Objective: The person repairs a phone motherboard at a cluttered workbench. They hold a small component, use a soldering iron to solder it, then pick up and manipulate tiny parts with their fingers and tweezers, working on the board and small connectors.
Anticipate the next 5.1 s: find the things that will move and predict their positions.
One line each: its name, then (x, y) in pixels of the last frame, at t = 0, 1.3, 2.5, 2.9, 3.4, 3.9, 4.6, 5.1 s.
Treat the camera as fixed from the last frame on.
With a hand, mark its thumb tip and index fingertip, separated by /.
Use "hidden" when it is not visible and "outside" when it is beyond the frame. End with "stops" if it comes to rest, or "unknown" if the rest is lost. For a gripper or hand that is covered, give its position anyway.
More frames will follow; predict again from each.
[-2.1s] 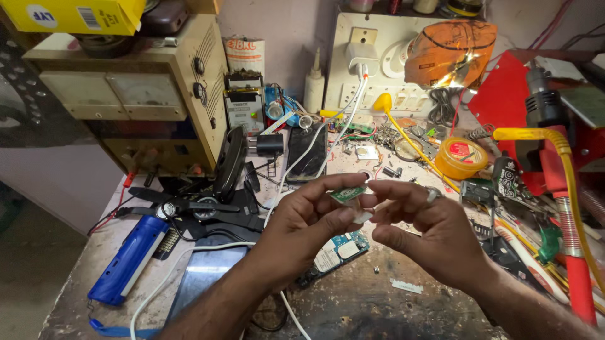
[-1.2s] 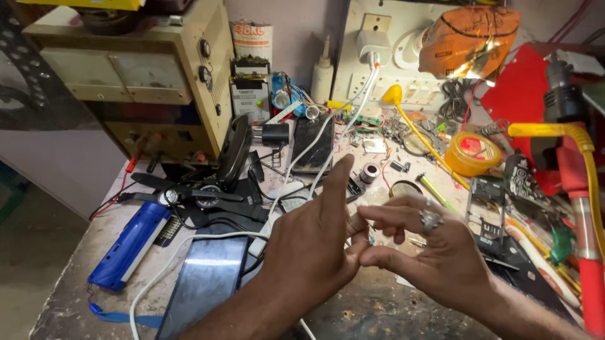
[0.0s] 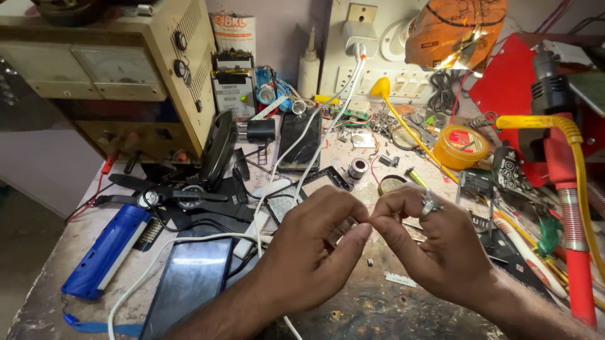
small greenish component packet: (342, 236) (337, 251) hidden hidden hidden hidden hidden hidden
left hand: (363, 231)/(361, 219) (366, 236)/(363, 229) (384, 269)/(374, 265) (399, 294)/(396, 288) (410, 328)/(379, 241) outside/(382, 232) (403, 323)/(394, 273) (371, 277)/(364, 274)
right hand: (379, 222)/(384, 223) (395, 237)/(399, 227) outside/(475, 312) (426, 298)/(425, 276) (439, 283)/(431, 282) (412, 297)/(412, 254) (417, 296)/(416, 290) (419, 280)/(416, 272)

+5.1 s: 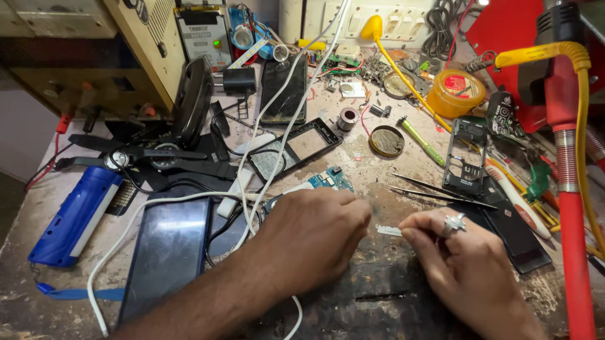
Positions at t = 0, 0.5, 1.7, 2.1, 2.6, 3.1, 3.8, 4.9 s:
half razor blade: (389, 230) (406, 231) hidden (388, 226) hidden hidden (400, 215) hidden
left hand: (361, 232)/(354, 230) (353, 242)/(348, 233) (366, 235)/(356, 237) (361, 243)/(358, 244) (361, 248)/(362, 247) (361, 247)/(361, 246) (371, 227)/(368, 222) (355, 217)/(348, 218)
right hand: (408, 233)/(405, 226) (407, 241)/(397, 226) (424, 246)/(421, 218) (401, 246)/(400, 230) (393, 250)/(396, 233) (389, 251)/(393, 234) (401, 234)/(408, 209) (386, 227)/(386, 207)

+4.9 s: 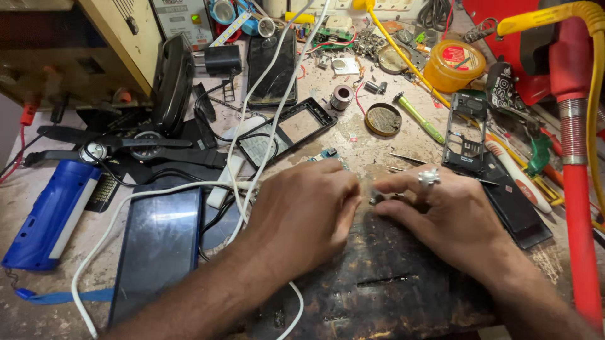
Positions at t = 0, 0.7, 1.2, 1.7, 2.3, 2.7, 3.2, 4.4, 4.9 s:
yellow soldering iron: (512, 25) (512, 25) (512, 25) (512, 25) (520, 25) (573, 184) (547, 215) (507, 207) (507, 208)
left hand: (352, 201)/(345, 202) (359, 210)/(354, 206) (358, 209)/(351, 207) (356, 211)/(344, 209) (353, 216)/(349, 210) (343, 226)/(347, 218) (342, 231)/(347, 220) (345, 230)/(348, 225) (351, 232)/(350, 231)
right hand: (384, 210)/(383, 189) (381, 214)/(383, 201) (378, 214)/(381, 200) (444, 122)/(516, 76) (524, 32)/(532, 22) outside/(592, 203) (590, 256)/(583, 246) (548, 208)/(545, 208) (549, 209)/(546, 209)

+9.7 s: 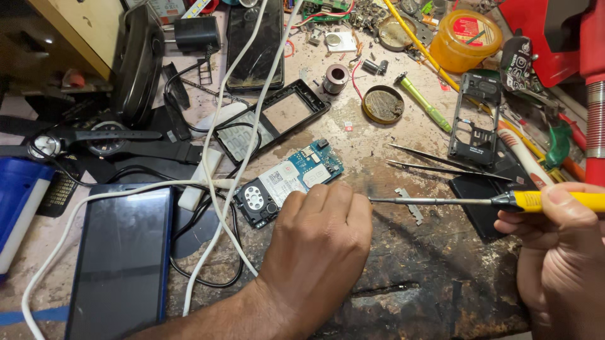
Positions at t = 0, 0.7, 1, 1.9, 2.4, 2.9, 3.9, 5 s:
yellow soldering iron: (511, 201) (510, 200) (511, 201) (511, 201) (513, 201) (516, 201) (536, 194) (540, 176)
left hand: (349, 224)/(348, 225) (349, 224)/(347, 224) (349, 224)/(347, 223) (348, 222)/(347, 222) (350, 222)/(348, 223) (347, 222)/(345, 221) (344, 223)/(347, 218) (349, 214)/(355, 199)
right hand: (558, 197)/(552, 195) (556, 196)/(552, 195) (558, 196)/(552, 195) (557, 197)/(550, 198) (559, 196)/(552, 196) (563, 199)/(556, 199) (585, 197)/(575, 197) (594, 176)/(579, 180)

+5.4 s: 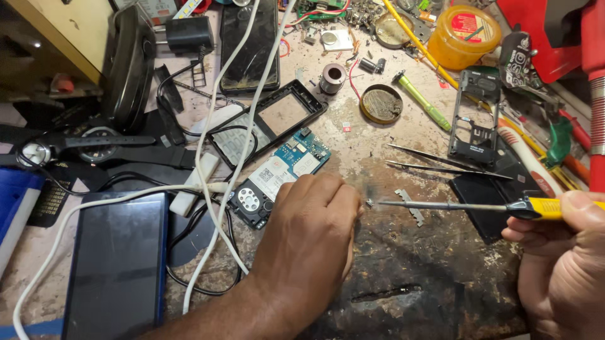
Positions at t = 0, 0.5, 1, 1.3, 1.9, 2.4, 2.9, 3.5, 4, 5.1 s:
left hand: (340, 222)/(354, 205) (345, 230)/(353, 213) stops
right hand: (575, 206)/(564, 208) (570, 209)/(558, 208) (571, 207)/(550, 209) (570, 206)/(556, 206) stops

